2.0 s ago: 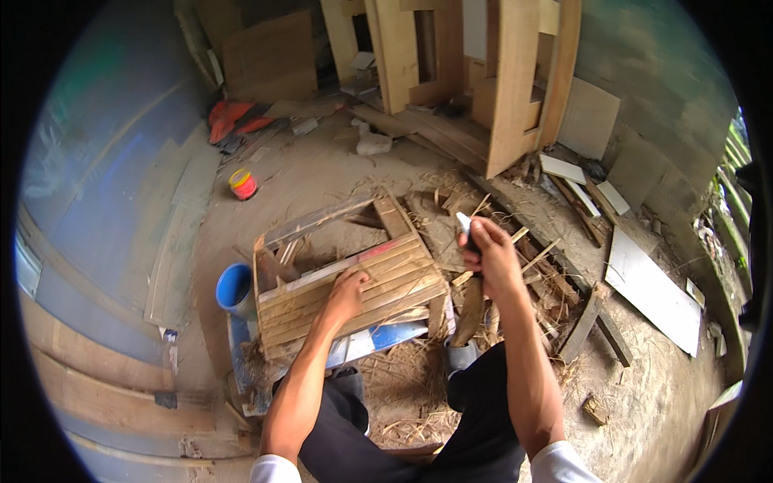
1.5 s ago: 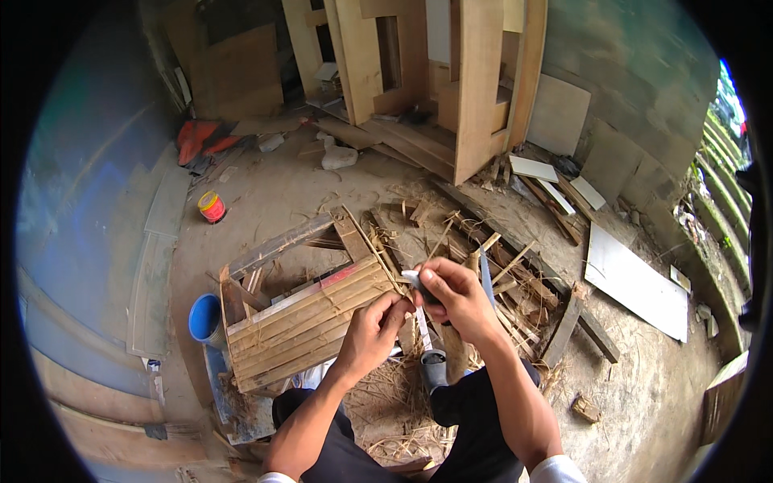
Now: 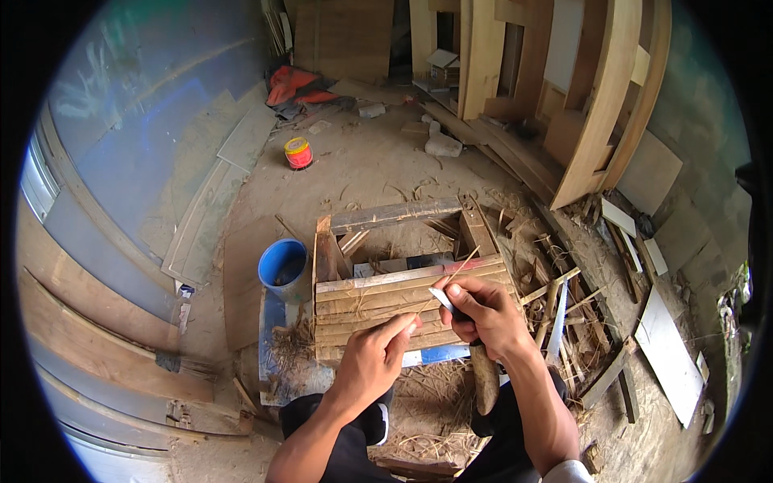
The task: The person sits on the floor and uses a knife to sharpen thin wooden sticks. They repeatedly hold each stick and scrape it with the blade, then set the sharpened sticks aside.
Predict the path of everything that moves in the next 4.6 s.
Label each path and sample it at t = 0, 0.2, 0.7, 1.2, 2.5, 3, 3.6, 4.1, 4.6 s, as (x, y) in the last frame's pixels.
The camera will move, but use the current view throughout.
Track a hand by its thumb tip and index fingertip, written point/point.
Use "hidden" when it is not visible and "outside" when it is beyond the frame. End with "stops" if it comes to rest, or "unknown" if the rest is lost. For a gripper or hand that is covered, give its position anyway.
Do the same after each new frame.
knife with wooden handle: (473, 341) (516, 309) (544, 328) (530, 345) (525, 339) (554, 321) (526, 333) (506, 328) (494, 336)
thin wooden stick: (423, 307) (438, 320) (484, 315) (487, 317) (457, 316) (451, 321) (436, 306) (451, 309) (428, 320)
left hand: (413, 326)/(418, 319) (417, 336)/(420, 331) (469, 336)/(474, 348) (470, 325)/(477, 343) (443, 341)/(455, 319) (439, 336)/(444, 323) (436, 313)/(437, 318) (451, 316)/(449, 325) (422, 320)/(422, 325)
right hand: (456, 289)/(437, 292) (523, 251)/(507, 253) (534, 272)/(521, 278) (515, 288)/(496, 298) (523, 272)/(512, 294) (560, 259)/(546, 263) (529, 273)/(512, 267) (497, 271)/(491, 284) (495, 274)/(486, 286)

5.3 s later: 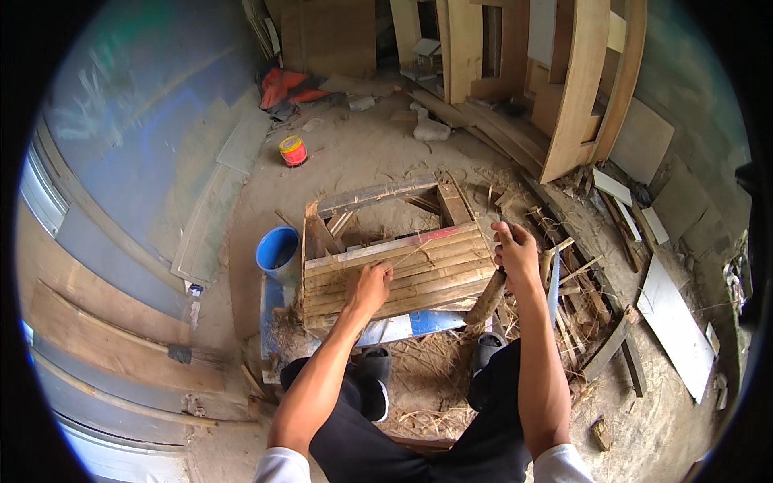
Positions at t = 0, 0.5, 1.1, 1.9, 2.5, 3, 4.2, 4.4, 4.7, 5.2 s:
knife with wooden handle: (498, 278) (493, 272) (451, 306) (491, 276) (465, 302) (503, 287) (467, 322) (465, 322) (452, 331) (468, 312)
thin wooden stick: (390, 264) (399, 261) (339, 243) (439, 212) (458, 226) (463, 250) (464, 248) (459, 249) (449, 241) (455, 250)
left hand: (389, 276)/(389, 274) (385, 265)/(386, 265) (355, 248)/(358, 238) (387, 274)/(391, 274) (403, 285)/(402, 280) (391, 309)/(392, 307) (410, 306)/(407, 302) stops
right hand: (497, 222)/(491, 229) (492, 224)/(485, 225) (421, 266)/(413, 268) (504, 228)/(522, 201) (442, 249)/(434, 265) (499, 232)/(489, 245) (446, 272)/(434, 282) (444, 273)/(434, 284) (427, 288)/(422, 304) (459, 262)/(453, 282)

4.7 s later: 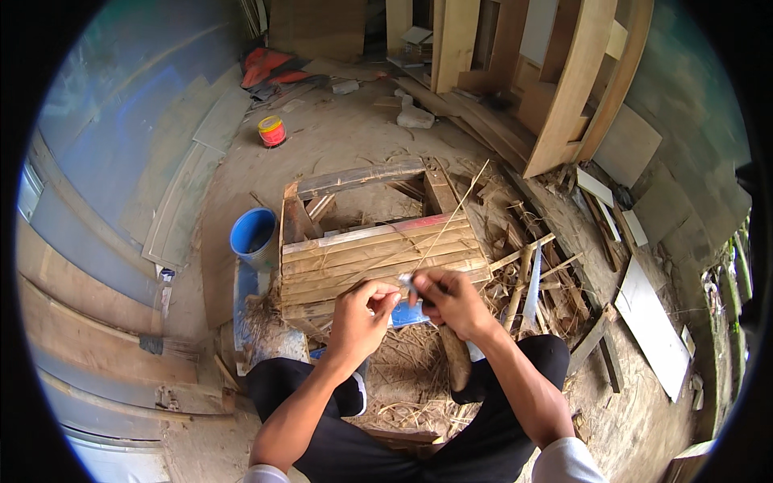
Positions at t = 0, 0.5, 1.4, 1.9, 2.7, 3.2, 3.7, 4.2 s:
knife with wooden handle: (443, 324) (460, 304) (447, 316) (540, 276) (502, 284) (501, 286) (461, 308) (461, 311)
thin wooden stick: (442, 229) (449, 239) (442, 243) (345, 189) (458, 243) (392, 203) (464, 225) (457, 230)
left hand: (398, 298)/(393, 294) (393, 300)/(391, 295) (379, 295)/(385, 285) (311, 279)/(308, 273) (381, 299)/(381, 297) (345, 286)/(350, 283) (392, 286)/(391, 280) (388, 294)/(387, 290)
right hand: (417, 278)/(411, 295) (451, 252)/(445, 272) (430, 264)/(424, 286) (557, 221)/(549, 226) (498, 225)/(489, 234) (503, 228)/(491, 227) (441, 252)/(425, 260) (445, 257)/(435, 266)

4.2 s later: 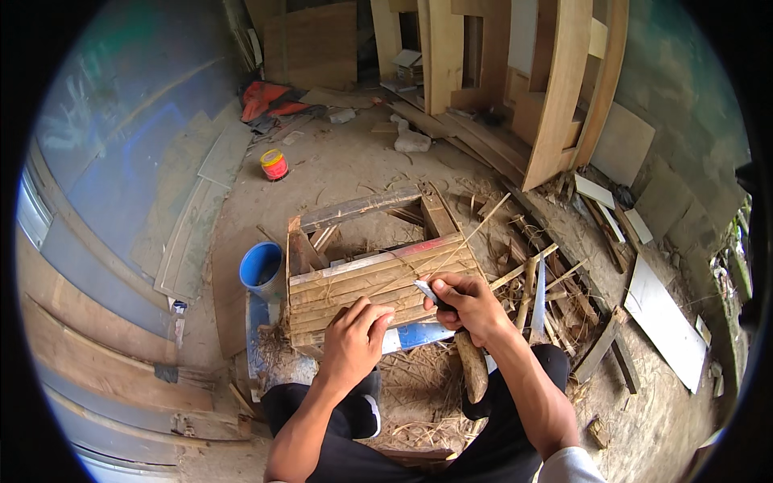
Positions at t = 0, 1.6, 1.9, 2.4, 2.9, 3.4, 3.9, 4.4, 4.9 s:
knife with wooden handle: (460, 330) (492, 313) (455, 298) (467, 310) (489, 303) (478, 294) (450, 331) (517, 290) (477, 324)
thin wooden stick: (449, 254) (388, 364) (377, 260) (416, 289) (369, 301) (413, 317) (389, 305) (445, 310) (434, 296)
left hand: (388, 318)/(387, 315) (406, 360)/(414, 359) (381, 282)/(388, 288) (405, 310)/(401, 310) (354, 325)/(377, 355) (399, 337)/(400, 367) (380, 325)/(386, 348) (408, 354)/(408, 356) (402, 344)/(404, 366)
right hand: (441, 280)/(432, 289) (470, 277)/(470, 287) (452, 241)/(434, 233) (446, 256)/(438, 277) (499, 245)/(479, 239) (479, 225)/(465, 236) (440, 271)/(416, 264) (534, 225)/(521, 223) (467, 267)/(443, 269)

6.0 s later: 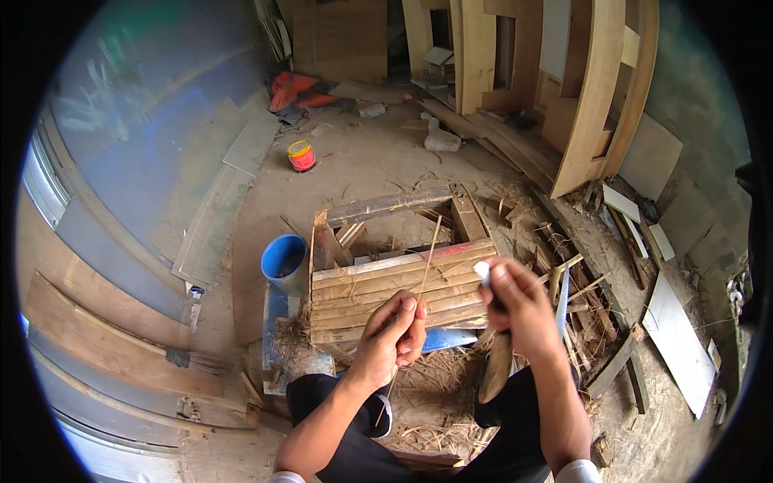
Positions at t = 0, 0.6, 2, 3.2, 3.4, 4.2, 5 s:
knife with wooden handle: (500, 328) (487, 353) (465, 358) (534, 314) (486, 354) (531, 312) (489, 333)
thin wooden stick: (413, 316) (431, 335) (422, 318) (411, 325) (416, 343) (453, 324) (440, 302)
left hand: (410, 300)/(421, 318) (434, 328)/(442, 337) (421, 327)/(420, 322) (422, 317)/(427, 325) (425, 317)/(435, 333) (439, 341)/(441, 352) (415, 329)/(425, 349)
right hand: (501, 273)/(486, 277) (467, 302)/(450, 317) (444, 306)/(425, 306) (534, 255)/(521, 255) (472, 297)/(450, 292) (536, 248)/(526, 247) (475, 272)/(462, 284)

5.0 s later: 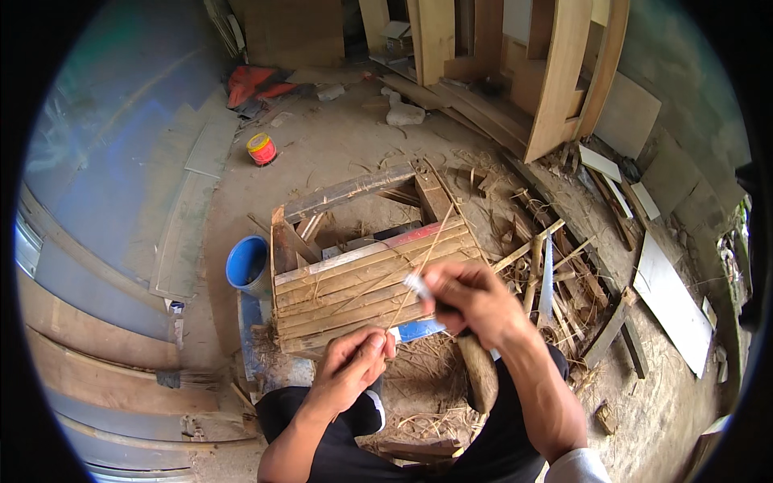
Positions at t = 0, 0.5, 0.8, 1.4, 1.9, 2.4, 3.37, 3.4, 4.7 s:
knife with wooden handle: (464, 333) (473, 329) (536, 279) (468, 347) (506, 309) (528, 286) (479, 349) (479, 348) (459, 357)
thin wooden stick: (405, 302) (418, 299) (424, 316) (416, 302) (424, 315) (382, 288) (337, 297) (336, 297) (385, 391)
left hand: (379, 337)/(394, 356) (381, 342)/(394, 364) (381, 353)/(396, 372) (363, 350)/(376, 381) (372, 351)/(381, 378) (355, 325)/(371, 343) (293, 274)/(290, 254) (292, 275)/(287, 254) (405, 351)/(408, 290)
right hand: (440, 265)/(427, 279) (446, 272)/(439, 295) (535, 207)/(515, 207) (442, 290)/(428, 310) (479, 245)/(468, 267) (535, 219)/(518, 219) (427, 346)/(432, 344) (427, 347)/(432, 344) (424, 308)/(411, 314)

